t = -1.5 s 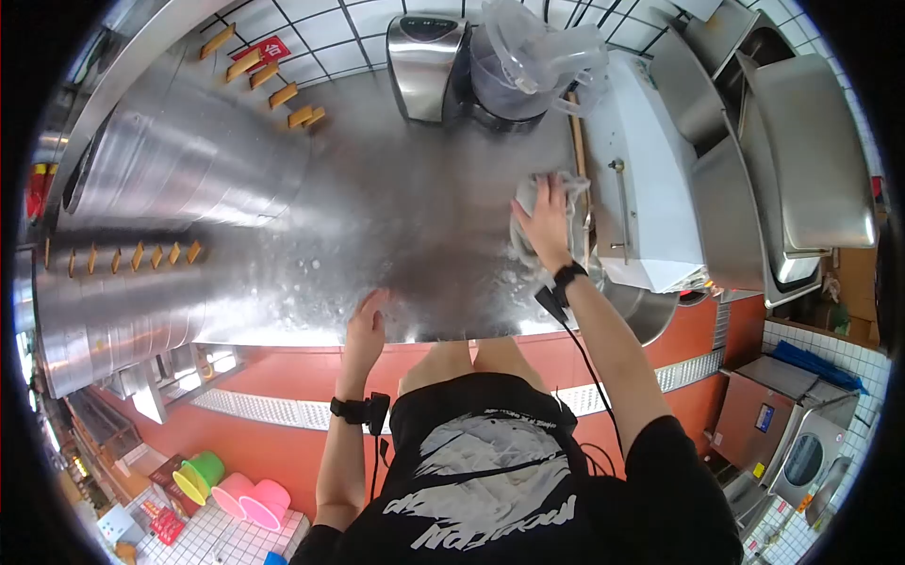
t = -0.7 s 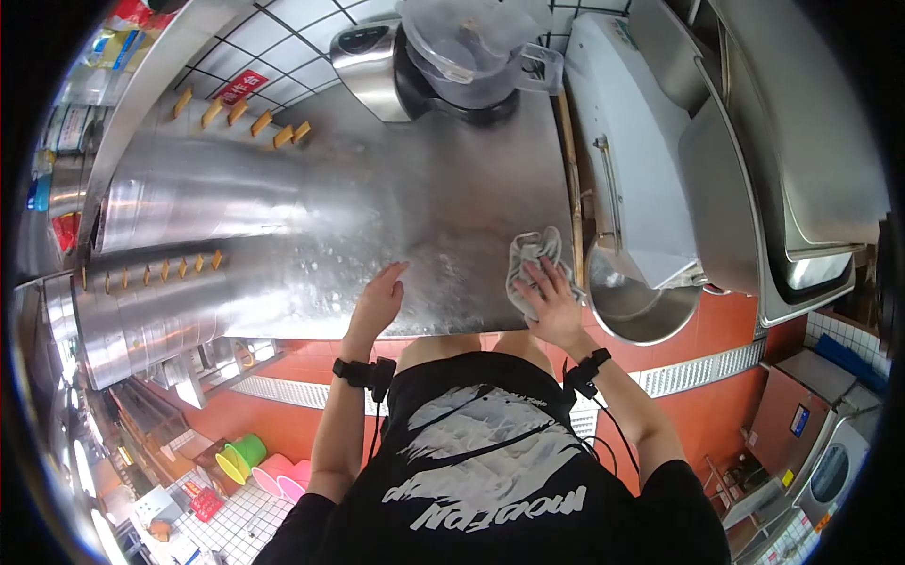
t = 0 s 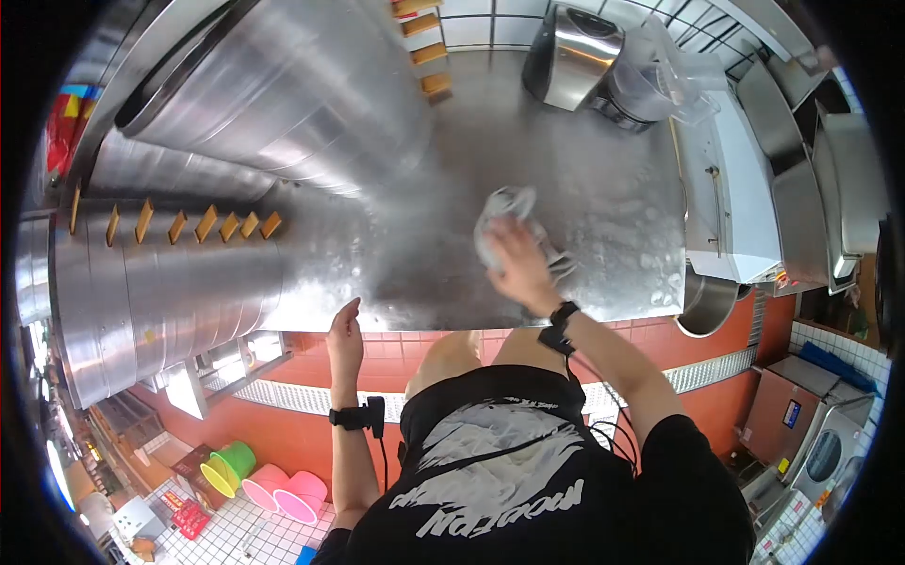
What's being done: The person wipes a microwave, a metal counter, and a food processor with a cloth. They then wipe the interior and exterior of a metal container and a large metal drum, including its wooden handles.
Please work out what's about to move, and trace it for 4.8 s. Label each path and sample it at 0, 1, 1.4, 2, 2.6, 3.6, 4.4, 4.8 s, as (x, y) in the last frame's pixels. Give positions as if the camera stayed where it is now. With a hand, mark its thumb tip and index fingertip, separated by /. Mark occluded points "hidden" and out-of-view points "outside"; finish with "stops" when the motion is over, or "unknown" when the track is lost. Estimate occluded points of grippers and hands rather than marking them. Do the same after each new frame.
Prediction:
grey cleaning cloth: (512, 229) (644, 232) (495, 132) (484, 104) (687, 175) (580, 222) (332, 224) (351, 279)
left hand: (353, 316)/(357, 299) (396, 265)/(405, 251) (407, 298)/(412, 279) (412, 287)/(418, 268) (468, 260)/(478, 245) (461, 275)/(468, 257) (282, 289)/(293, 297) (277, 212)/(271, 195)
right hand: (496, 267)/(490, 234) (602, 247)/(625, 219) (488, 151)/(477, 122) (472, 129)/(466, 100) (673, 177)/(682, 155) (582, 261)/(574, 227) (342, 253)/(318, 232) (364, 297)/(346, 288)

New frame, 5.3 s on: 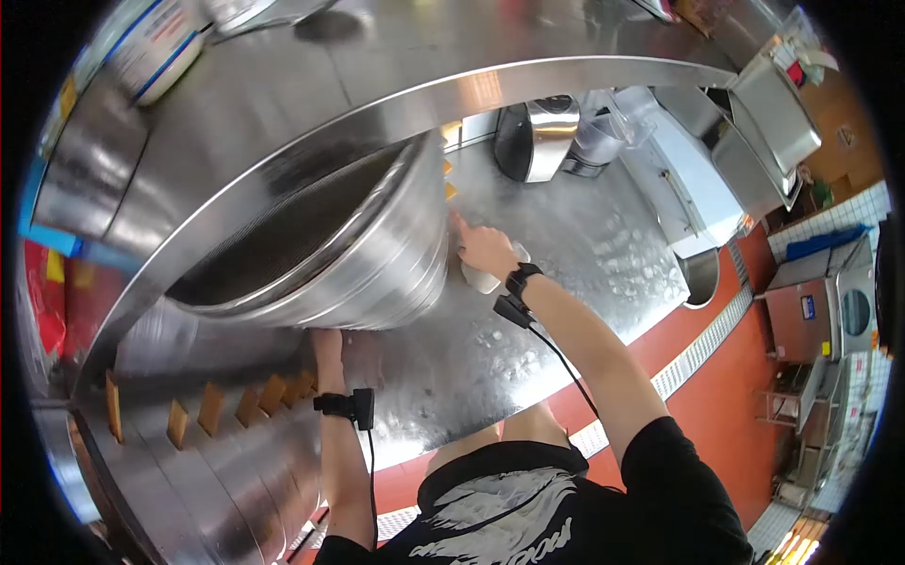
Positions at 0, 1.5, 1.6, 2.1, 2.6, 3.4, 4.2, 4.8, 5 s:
grey cleaning cloth: (484, 271) hidden (695, 291) (664, 308) (714, 261) (794, 204) (800, 235) (797, 293) (770, 327)
stack of metal steamer drums with wooden handles: (346, 254) (525, 280) (538, 273) (567, 235) (619, 218) (801, 252) (807, 255) (827, 313) (814, 310)
left hand: (331, 311)/(328, 307) (413, 378)/(401, 366) (427, 371)/(414, 359) (478, 348)/(461, 337) (490, 340)/(473, 333) (727, 249)/(709, 249) (719, 263)/(693, 257) (720, 264)/(701, 257) (725, 268)/(709, 253)
right hand: (462, 252)/(457, 210) (574, 306)/(570, 297) (587, 304)/(582, 294) (661, 283)/(657, 262) (720, 255)/(719, 249) (801, 201)/(797, 180) (797, 244)/(803, 218) (797, 293)/(808, 276) (748, 333)/(784, 321)

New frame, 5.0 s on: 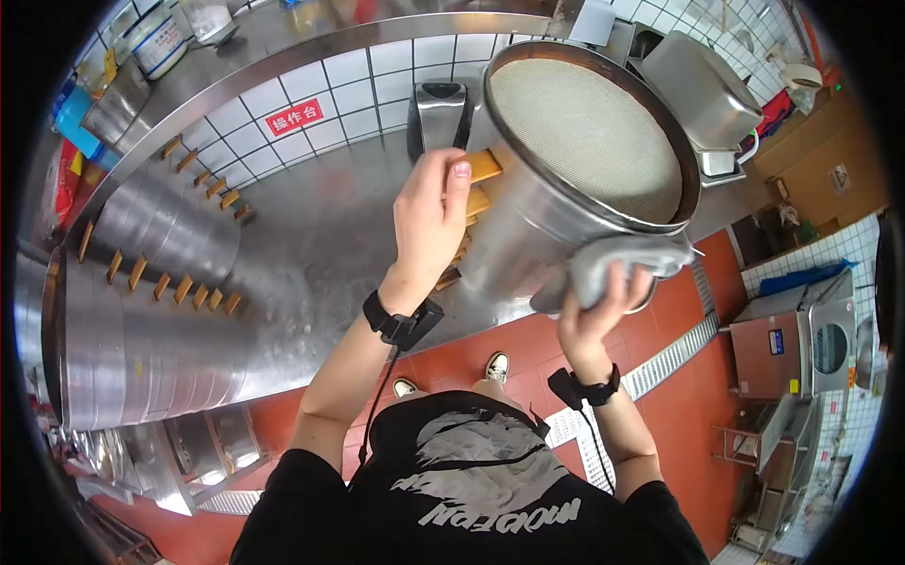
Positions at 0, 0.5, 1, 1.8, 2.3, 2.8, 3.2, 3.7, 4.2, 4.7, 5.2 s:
grey cleaning cloth: (611, 268) (525, 216) (550, 179) (505, 255) (514, 214) (624, 266) (645, 252) (664, 195) (656, 245) (642, 232) (639, 212)
stack of metal steamer drums with wooden handles: (573, 177) (526, 178) (539, 186) (554, 193) (573, 188) (564, 186) (492, 159) (479, 167) (485, 178) (481, 176) (510, 167)
left hand: (464, 164)/(457, 157) (451, 180)/(454, 147) (452, 208)/(447, 178) (450, 199)/(455, 187) (449, 194)/(453, 182) (454, 179)/(452, 174) (405, 176)/(389, 168) (403, 166)/(381, 151) (432, 156)/(410, 136) (397, 188)/(374, 164) (414, 182)/(394, 162)
right hand: (587, 281)/(621, 254) (500, 255)/(480, 211) (531, 243)/(506, 190) (491, 285)/(482, 260) (492, 258)/(478, 220) (606, 296)/(606, 281) (623, 273)/(651, 247) (666, 187)/(670, 166) (657, 230)/(661, 212) (639, 226)/(648, 208) (650, 195)/(654, 181)

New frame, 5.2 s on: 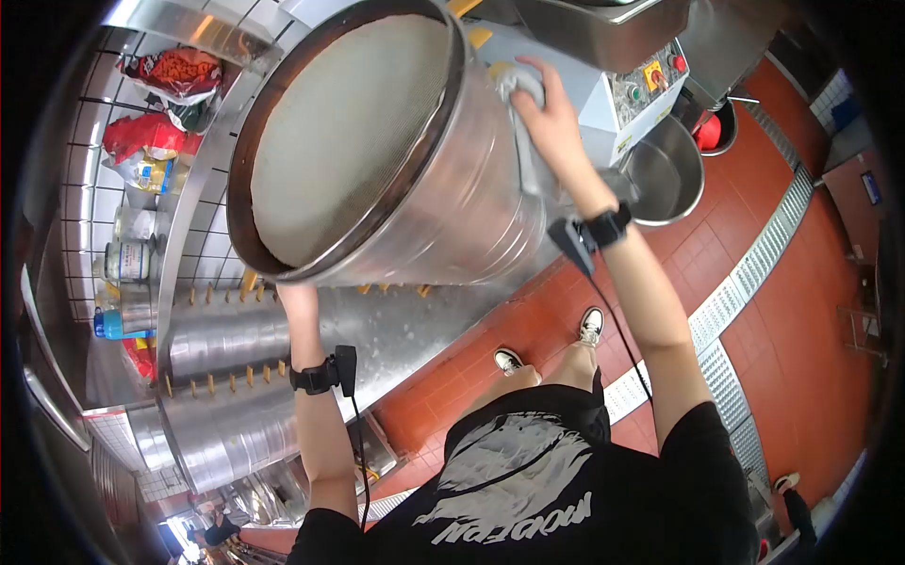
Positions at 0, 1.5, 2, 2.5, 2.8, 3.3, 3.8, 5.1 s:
grey cleaning cloth: (526, 127) (404, 329) (417, 297) (436, 296) (457, 294) (491, 278) (530, 142) (531, 152)
stack of metal steamer drums with wooden handles: (396, 162) (374, 192) (394, 178) (414, 184) (416, 165) (398, 166) (370, 202) (361, 224)
left hand: (301, 252)/(288, 241) (330, 270)/(347, 259) (348, 270)/(366, 263) (357, 268)/(370, 256) (375, 281)/(379, 265) (377, 274)/(372, 264) (360, 289)/(352, 280) (357, 299)/(350, 288)
right hand: (522, 97)/(524, 72) (401, 326)/(373, 308) (398, 309)/(384, 297) (428, 323)/(408, 310) (455, 317)/(423, 306) (490, 292)/(491, 263) (527, 129)/(523, 110) (531, 141)/(523, 124)

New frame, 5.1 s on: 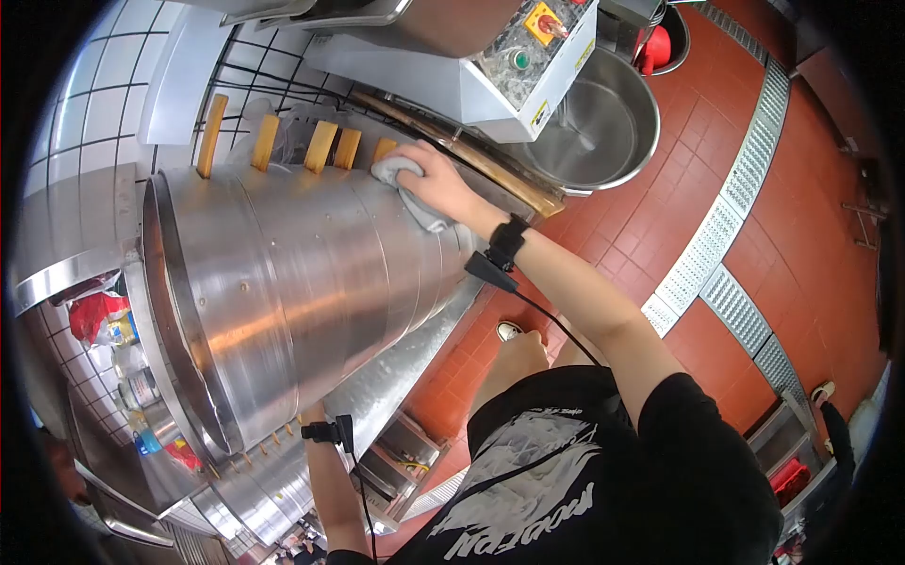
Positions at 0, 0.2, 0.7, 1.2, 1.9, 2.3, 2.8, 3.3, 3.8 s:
grey cleaning cloth: (410, 191) (419, 216) (403, 183) (423, 334) (389, 357) (363, 357) (374, 351) (395, 347) (374, 349)
stack of metal steamer drums with wooden handles: (304, 290) (291, 294) (289, 263) (297, 260) (315, 280) (309, 286) (318, 273) (312, 269) (306, 280)
left hand: (325, 360)/(316, 351) (323, 358)/(314, 348) (323, 359)/(315, 347) (326, 336)/(327, 326) (326, 339)/(326, 332) (326, 347)/(327, 338) (326, 338)/(325, 330) (325, 339)/(324, 330) (325, 346)/(324, 336)
right hand: (405, 179)/(391, 161) (415, 215)/(411, 187) (387, 168)/(390, 142) (420, 331)/(430, 315) (385, 358)/(381, 353) (360, 362)/(346, 350) (374, 358)/(347, 353) (386, 355)/(365, 347) (369, 363)/(351, 358)

